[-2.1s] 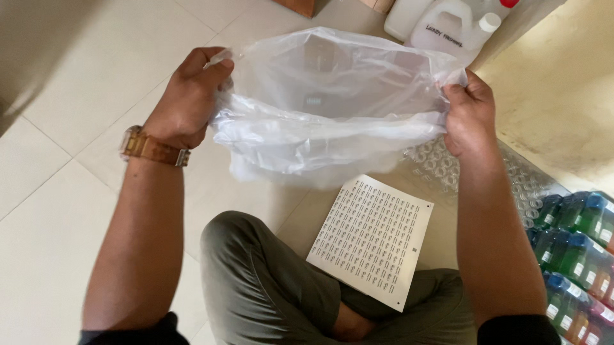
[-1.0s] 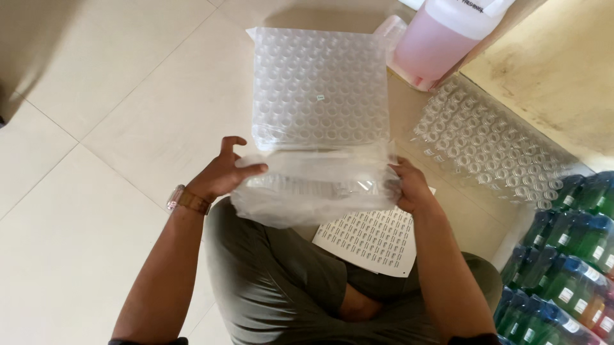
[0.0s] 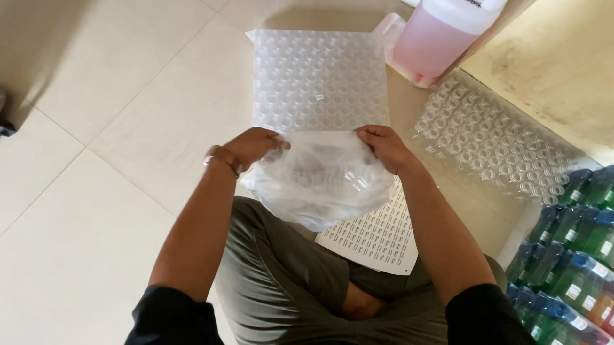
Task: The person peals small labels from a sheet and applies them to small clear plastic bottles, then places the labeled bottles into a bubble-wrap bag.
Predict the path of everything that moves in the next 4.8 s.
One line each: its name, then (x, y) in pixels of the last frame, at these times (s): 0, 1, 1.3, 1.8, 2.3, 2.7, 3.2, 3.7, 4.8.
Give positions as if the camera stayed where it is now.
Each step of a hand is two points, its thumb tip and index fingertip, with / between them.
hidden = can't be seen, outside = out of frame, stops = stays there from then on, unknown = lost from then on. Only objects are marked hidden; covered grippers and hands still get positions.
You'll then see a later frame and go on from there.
translucent plastic bag of small bottles: (319, 178) (323, 171) (324, 163) (313, 162) (314, 169) (320, 172) (307, 180) (312, 179) (312, 174)
left hand: (283, 149)/(283, 149) (269, 173)/(263, 197) (272, 181)/(273, 187) (249, 172)/(258, 174) (247, 153)/(247, 157) (260, 154)/(261, 160) (245, 184)/(242, 170) (282, 166)/(281, 161) (264, 184)/(240, 204)
right hand: (360, 139)/(353, 138) (368, 176)/(381, 185) (376, 187)/(377, 182) (373, 177)/(363, 171) (369, 173)/(376, 172) (383, 167)/(371, 167) (380, 172)/(373, 174) (341, 168)/(340, 162) (365, 191)/(370, 197)

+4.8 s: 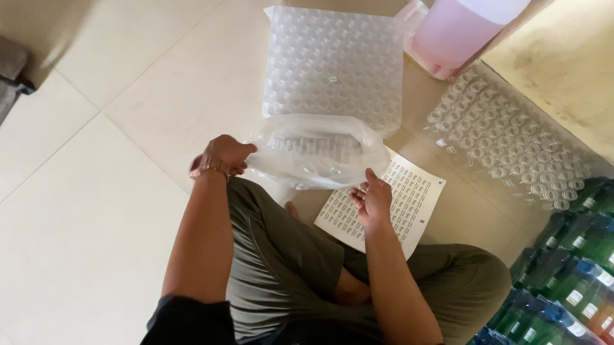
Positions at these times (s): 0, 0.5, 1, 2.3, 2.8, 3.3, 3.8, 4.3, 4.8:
translucent plastic bag of small bottles: (317, 152) (309, 156) (308, 149) (306, 158) (307, 155) (302, 155) (295, 157) stops
white sheet of printed labels: (386, 205) (386, 205) (386, 205) (386, 205) (386, 205) (386, 205) (376, 202) (417, 222) (530, 297)
left hand: (267, 155)/(243, 175) (263, 177)/(249, 163) (269, 130)/(246, 131) (270, 125)/(270, 133) (278, 127)/(255, 117) (242, 162)/(240, 154) (235, 154)/(214, 139) (321, 208)/(320, 196) (418, 249)/(430, 222)
right hand: (369, 174)/(374, 182) (363, 181)/(357, 169) (363, 158)/(380, 161) (349, 130)/(352, 142) (353, 127)/(361, 118) (369, 175)/(368, 174) (406, 208)/(431, 211) (446, 243)/(465, 232) outside

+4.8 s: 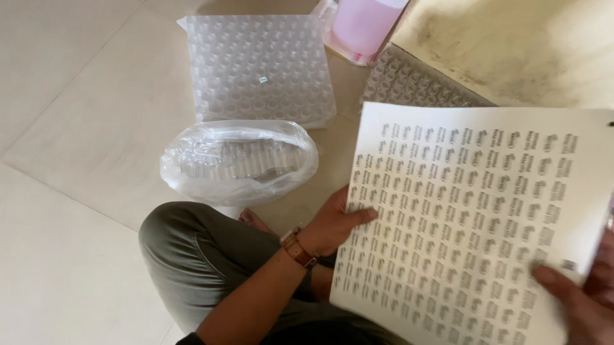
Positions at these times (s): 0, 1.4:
white sheet of printed labels: (470, 225) (357, 252)
left hand: (375, 217)/(381, 191) (332, 218)/(334, 206)
right hand: (533, 270)/(557, 222) (340, 201)/(341, 200)

